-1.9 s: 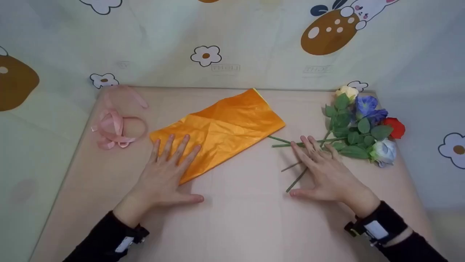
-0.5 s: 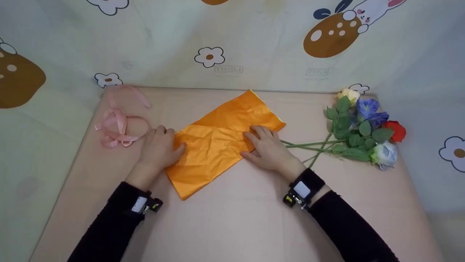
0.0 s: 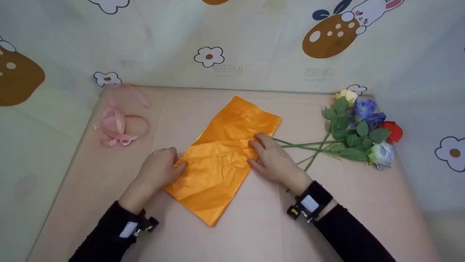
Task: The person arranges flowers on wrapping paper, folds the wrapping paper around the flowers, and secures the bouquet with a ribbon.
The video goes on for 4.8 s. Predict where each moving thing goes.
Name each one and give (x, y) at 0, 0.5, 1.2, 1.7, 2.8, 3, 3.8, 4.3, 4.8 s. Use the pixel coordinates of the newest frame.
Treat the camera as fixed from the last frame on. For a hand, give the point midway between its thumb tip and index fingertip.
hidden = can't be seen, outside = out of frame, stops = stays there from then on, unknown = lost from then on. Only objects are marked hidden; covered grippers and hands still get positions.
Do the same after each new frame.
orange and yellow wrapping paper: (222, 157) (226, 168) (222, 175) (219, 167) (218, 165) (234, 165) (233, 178) (220, 178) (217, 181)
left hand: (177, 166) (184, 181) (179, 194) (185, 171) (248, 169) (256, 179) (215, 181) (203, 184) (204, 186)
right hand: (247, 152) (250, 165) (247, 176) (242, 173) (261, 151) (269, 154) (277, 157) (268, 169) (249, 195)

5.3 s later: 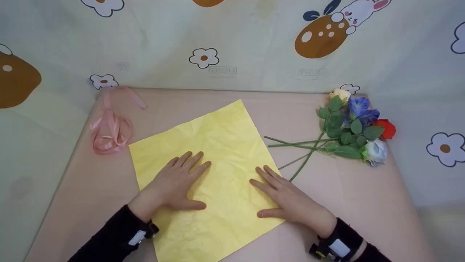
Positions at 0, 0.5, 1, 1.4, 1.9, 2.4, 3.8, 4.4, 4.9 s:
orange and yellow wrapping paper: (214, 182) (225, 186) (234, 186) (236, 188) (235, 189) (236, 187) stops
left hand: (205, 185) (213, 185) (214, 186) (214, 191) (206, 191) (202, 186) (194, 190) unknown
right hand: (251, 199) (271, 200) (274, 189) (262, 188) (267, 195) (268, 194) (271, 195) (272, 197) unknown

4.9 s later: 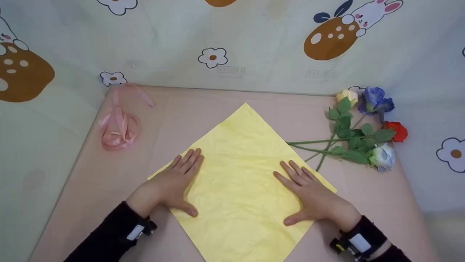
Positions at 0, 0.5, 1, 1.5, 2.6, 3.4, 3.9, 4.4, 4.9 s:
red rose: (355, 138) (355, 138) (355, 138) (351, 134) (342, 131) (266, 128) (248, 134) (246, 135) (243, 137)

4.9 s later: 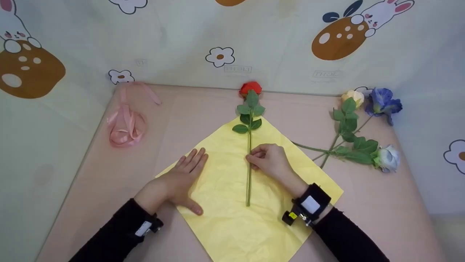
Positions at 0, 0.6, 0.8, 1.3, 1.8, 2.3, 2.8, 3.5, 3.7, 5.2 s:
pale blue rose: (349, 155) (349, 155) (349, 155) (349, 155) (349, 155) (353, 155) (352, 149) (350, 132) (336, 138) (261, 137)
right hand: (245, 160) (247, 159) (248, 160) (248, 161) (273, 156) (317, 148) (319, 145) (331, 130) (321, 135) (257, 153)

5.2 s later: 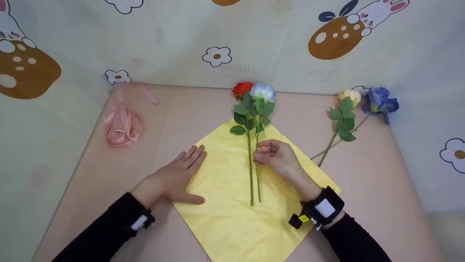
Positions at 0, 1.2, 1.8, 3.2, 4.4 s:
cream rose: (335, 135) (335, 135) (336, 134) (325, 139) (245, 140)
right hand: (254, 153) (264, 146) (332, 144) (320, 145) (240, 142)

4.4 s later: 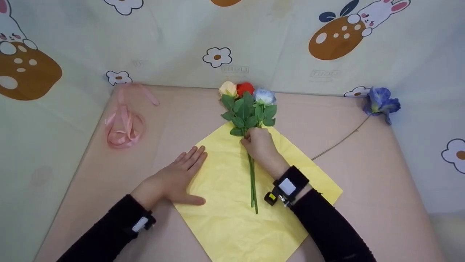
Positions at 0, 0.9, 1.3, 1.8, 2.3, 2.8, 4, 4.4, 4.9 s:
dark blue iris: (357, 129) (357, 129) (357, 129) (357, 129) (358, 130) (363, 131) (280, 125) (256, 129) (251, 132)
right hand: (240, 143) (241, 142) (260, 132) (335, 129) (347, 141) (356, 136) (275, 133) (251, 138) (248, 144)

